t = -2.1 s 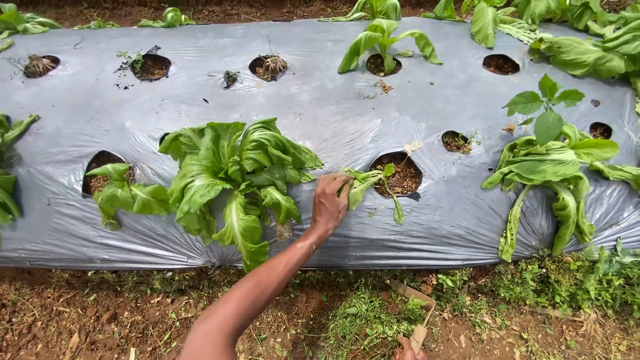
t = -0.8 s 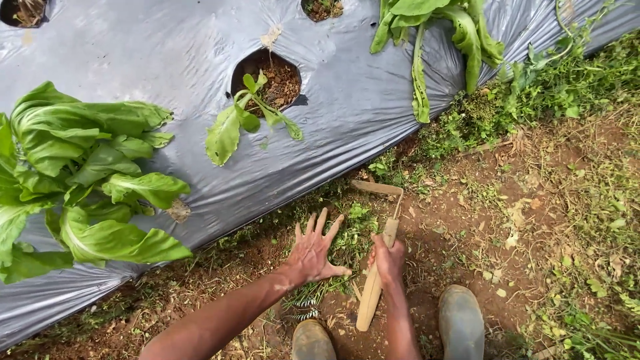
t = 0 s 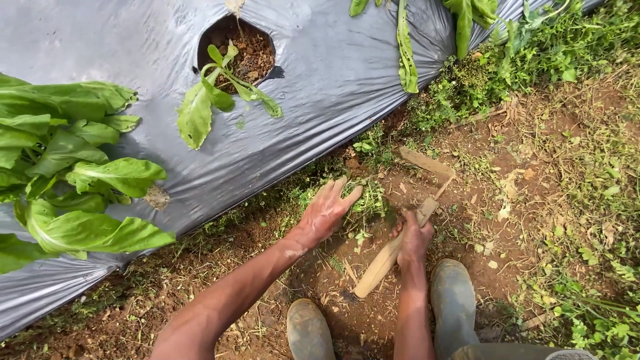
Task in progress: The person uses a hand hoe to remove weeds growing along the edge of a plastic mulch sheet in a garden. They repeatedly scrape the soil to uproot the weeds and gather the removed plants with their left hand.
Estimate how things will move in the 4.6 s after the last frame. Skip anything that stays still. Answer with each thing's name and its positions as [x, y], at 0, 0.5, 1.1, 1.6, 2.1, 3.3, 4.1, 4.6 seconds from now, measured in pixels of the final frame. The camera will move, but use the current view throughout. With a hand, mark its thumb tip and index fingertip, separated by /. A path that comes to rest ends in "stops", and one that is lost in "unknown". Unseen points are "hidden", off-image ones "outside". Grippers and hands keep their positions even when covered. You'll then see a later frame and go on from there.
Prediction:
hand hoe with wooden handle: [422, 213] [426, 217] [327, 248] [315, 262] [320, 257] [379, 236] [396, 232] [395, 233]
pile of loose green weeds: [358, 205] [365, 194] [363, 194] [363, 194] [363, 194] [354, 203] [360, 199] [360, 200]
left hand: [329, 209]/[359, 194] [332, 202]/[333, 182] [285, 231]/[294, 213] [296, 243]/[293, 223] [284, 223]/[290, 226] [313, 211]/[318, 209] [327, 207]/[330, 206] [324, 203]/[332, 208]
right hand: [406, 213]/[409, 213] [410, 213]/[413, 216] [312, 248]/[317, 251] [308, 265]/[312, 269] [310, 265]/[320, 268] [361, 231]/[361, 237] [378, 226]/[379, 230] [379, 225]/[380, 227]

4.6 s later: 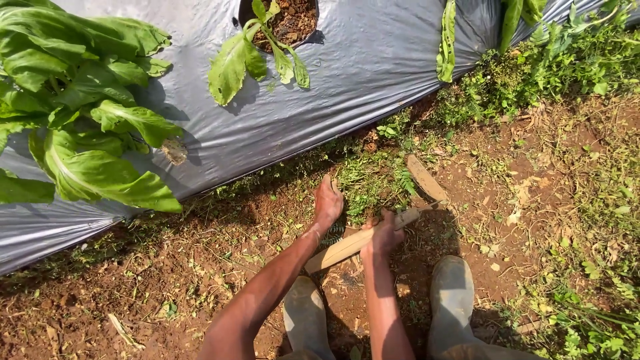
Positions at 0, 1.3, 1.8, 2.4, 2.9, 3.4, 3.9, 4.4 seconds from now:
hand hoe with wooden handle: [401, 219] [433, 200] [414, 187] [434, 190] [453, 191] [485, 200] [488, 188] [473, 188]
pile of loose green weeds: [370, 184] [386, 163] [419, 148] [439, 145] [386, 177] stops
left hand: [335, 180]/[341, 187] [378, 191]/[396, 177] [413, 159]/[401, 164] [434, 138]/[429, 132] [393, 156]/[389, 165] [384, 170]/[396, 164] [405, 155]/[405, 142] [404, 153]/[399, 149]
right hand: [386, 210]/[387, 212] [421, 194]/[417, 200] [416, 180]/[412, 201] [423, 188]/[421, 198] [440, 191]/[439, 197] [462, 192]/[460, 198] [463, 181]/[458, 187] [450, 181]/[447, 188]

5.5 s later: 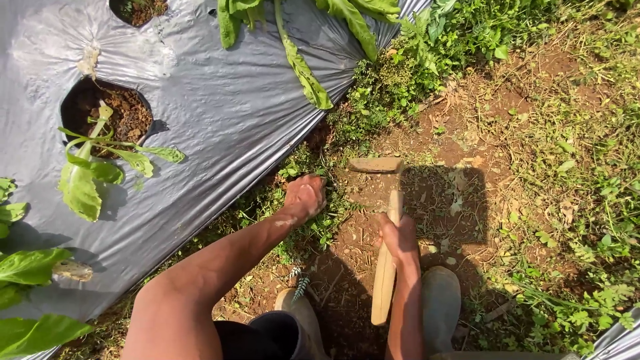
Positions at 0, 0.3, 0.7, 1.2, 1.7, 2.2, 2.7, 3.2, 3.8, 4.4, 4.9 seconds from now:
hand hoe with wooden handle: [395, 208] [371, 221] [404, 205] [363, 206] [350, 209] [359, 209] [353, 208] [365, 207] [387, 210] [381, 208] [364, 214]
pile of loose green weeds: [313, 220] [313, 220] [306, 241] [300, 231] [300, 231] [300, 231] [300, 231] [311, 229] [316, 232] stops
left hand: [318, 186]/[326, 197] [310, 190]/[320, 199] [297, 222]/[301, 241] [294, 199]/[307, 181] [277, 178]/[275, 159] [270, 187]/[266, 174] [262, 180]/[255, 172] [295, 223]/[299, 211] [293, 196]/[319, 185] [300, 176]/[309, 170] [283, 179]/[278, 171]
right hand: [381, 218]/[379, 220] [367, 228]/[372, 228] [387, 211]/[385, 215] [344, 212]/[341, 215] [336, 213]/[335, 218] [341, 213]/[341, 217] [337, 218]/[335, 224] [348, 215]/[347, 218] [372, 215]/[371, 220] [362, 212]/[363, 214] [347, 216]/[350, 217]

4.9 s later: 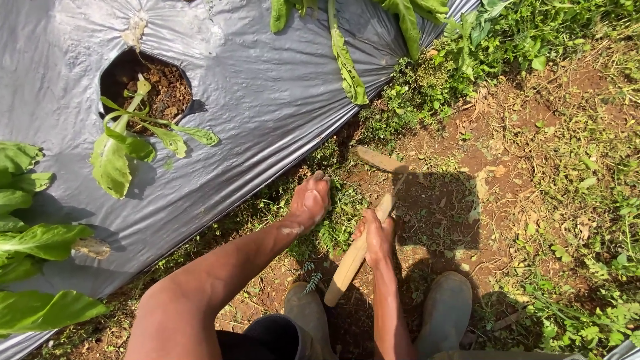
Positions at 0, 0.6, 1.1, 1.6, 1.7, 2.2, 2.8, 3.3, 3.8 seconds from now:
hand hoe with wooden handle: [383, 209] [388, 205] [395, 203] [398, 204] [375, 212] [377, 214] [384, 208] [383, 210] [371, 205]
pile of loose green weeds: [334, 220] [334, 220] [334, 220] [334, 220] [334, 220] [335, 228] [336, 235] [331, 230] [320, 223]
left hand: [304, 168]/[301, 159] [319, 196]/[322, 201] [324, 197]/[326, 203] [324, 196]/[328, 203] [324, 196]/[328, 204] [325, 203]/[329, 212] [329, 218]/[335, 226] [318, 217]/[325, 200] [288, 212]/[295, 212]

